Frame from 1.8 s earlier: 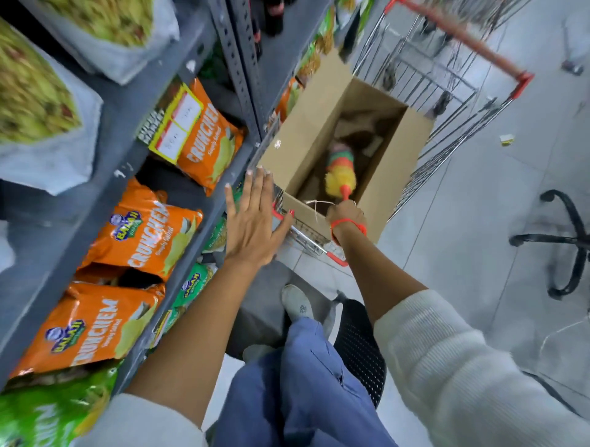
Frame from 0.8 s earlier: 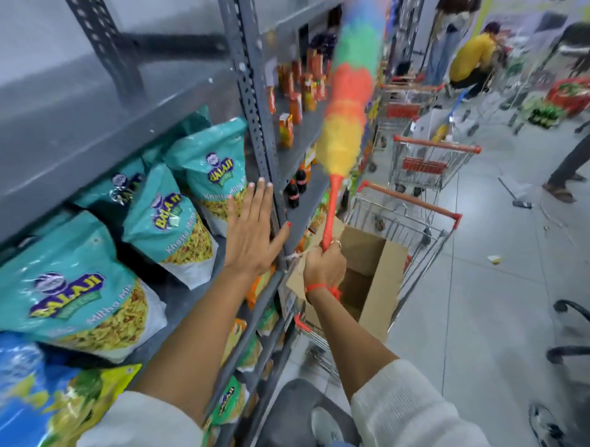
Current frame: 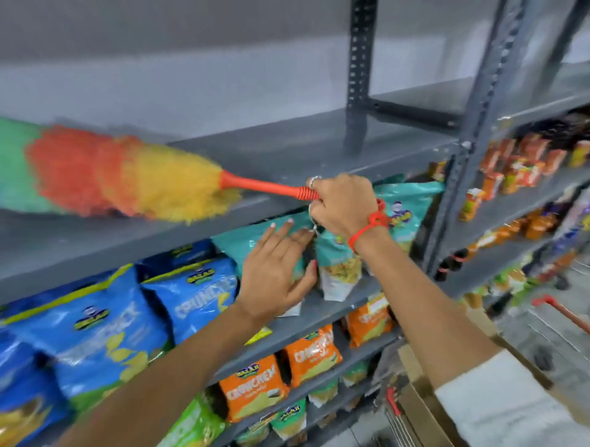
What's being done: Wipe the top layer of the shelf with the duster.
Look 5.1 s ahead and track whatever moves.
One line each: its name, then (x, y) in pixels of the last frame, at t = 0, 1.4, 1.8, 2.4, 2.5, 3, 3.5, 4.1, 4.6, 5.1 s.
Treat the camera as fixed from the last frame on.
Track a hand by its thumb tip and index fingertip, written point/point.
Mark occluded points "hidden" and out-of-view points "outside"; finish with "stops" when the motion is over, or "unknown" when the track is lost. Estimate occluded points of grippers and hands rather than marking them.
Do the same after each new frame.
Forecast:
rainbow duster with red handle: (143, 180) outside outside (97, 152) (87, 138) (98, 201) (210, 147) (168, 174) (377, 134) (392, 117)
left hand: (313, 253)/(308, 231) (130, 234)/(118, 214) (126, 237)/(106, 212) (126, 234)/(122, 220) (127, 236)/(121, 220) (214, 213)/(205, 194) (217, 208)/(211, 198) (258, 203)/(247, 194) (331, 191)/(323, 174) (333, 194)/(325, 173)
right hand: (314, 201)/(313, 194) (124, 199)/(121, 197) (129, 195)/(125, 183) (200, 137)/(193, 134) (204, 131)/(196, 125) (242, 171)/(220, 161) (310, 151)/(311, 154) (276, 183)/(267, 177) (470, 166)/(464, 167) (471, 162)/(471, 169)

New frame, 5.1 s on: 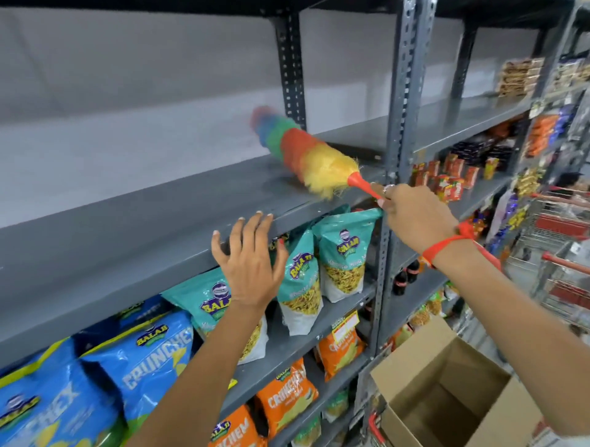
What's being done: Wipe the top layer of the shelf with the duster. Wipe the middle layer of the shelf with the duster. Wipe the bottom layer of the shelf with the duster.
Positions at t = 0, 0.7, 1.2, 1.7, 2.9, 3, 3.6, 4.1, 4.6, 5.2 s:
rainbow duster with red handle: (315, 162) outside outside outside (363, 164) (368, 163) (364, 169) (179, 169) outside outside
left hand: (274, 235)/(264, 216) outside outside (80, 298)/(77, 281) (316, 217)/(301, 203) (318, 215)/(303, 202) (317, 216)/(303, 203) (253, 250)/(243, 224) (33, 331)/(11, 297) (18, 327)/(12, 308)
right hand: (385, 196)/(387, 201) outside (36, 270)/(32, 268) (106, 241)/(65, 230) (434, 201)/(434, 202) (447, 196)/(445, 199) (441, 198)/(440, 212) (287, 200)/(269, 186) (32, 283)/outside (42, 263)/(5, 263)

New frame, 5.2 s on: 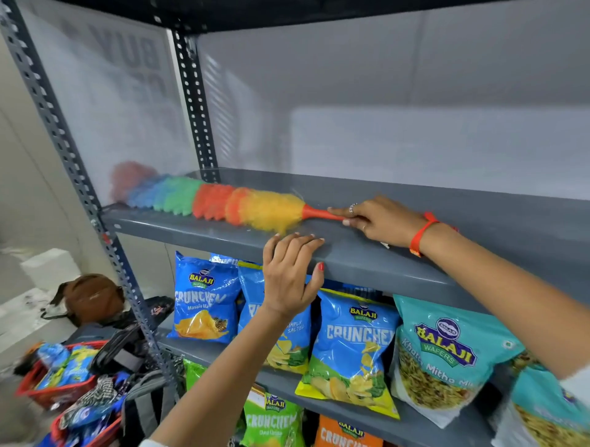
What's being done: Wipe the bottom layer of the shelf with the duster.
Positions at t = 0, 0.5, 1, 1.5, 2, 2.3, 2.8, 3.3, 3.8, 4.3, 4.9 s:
rainbow duster with red handle: (249, 207) (297, 178) (275, 220) (330, 193) (350, 188) (361, 227) (429, 194) (418, 216) outside outside outside
left hand: (318, 254)/(318, 238) (318, 253)/(318, 240) (412, 277)/(412, 259) (416, 276)/(412, 261) (431, 276)/(428, 263) (479, 297)/(475, 280) (484, 292)/(481, 277) (564, 322)/(552, 296) outside outside outside
right hand: (345, 217)/(327, 206) (376, 191)/(362, 183) (390, 229)/(368, 213) (420, 211)/(408, 198) (463, 208)/(450, 193) (506, 259)/(485, 239) (557, 226)/(543, 207) (555, 260)/(536, 240) outside unknown

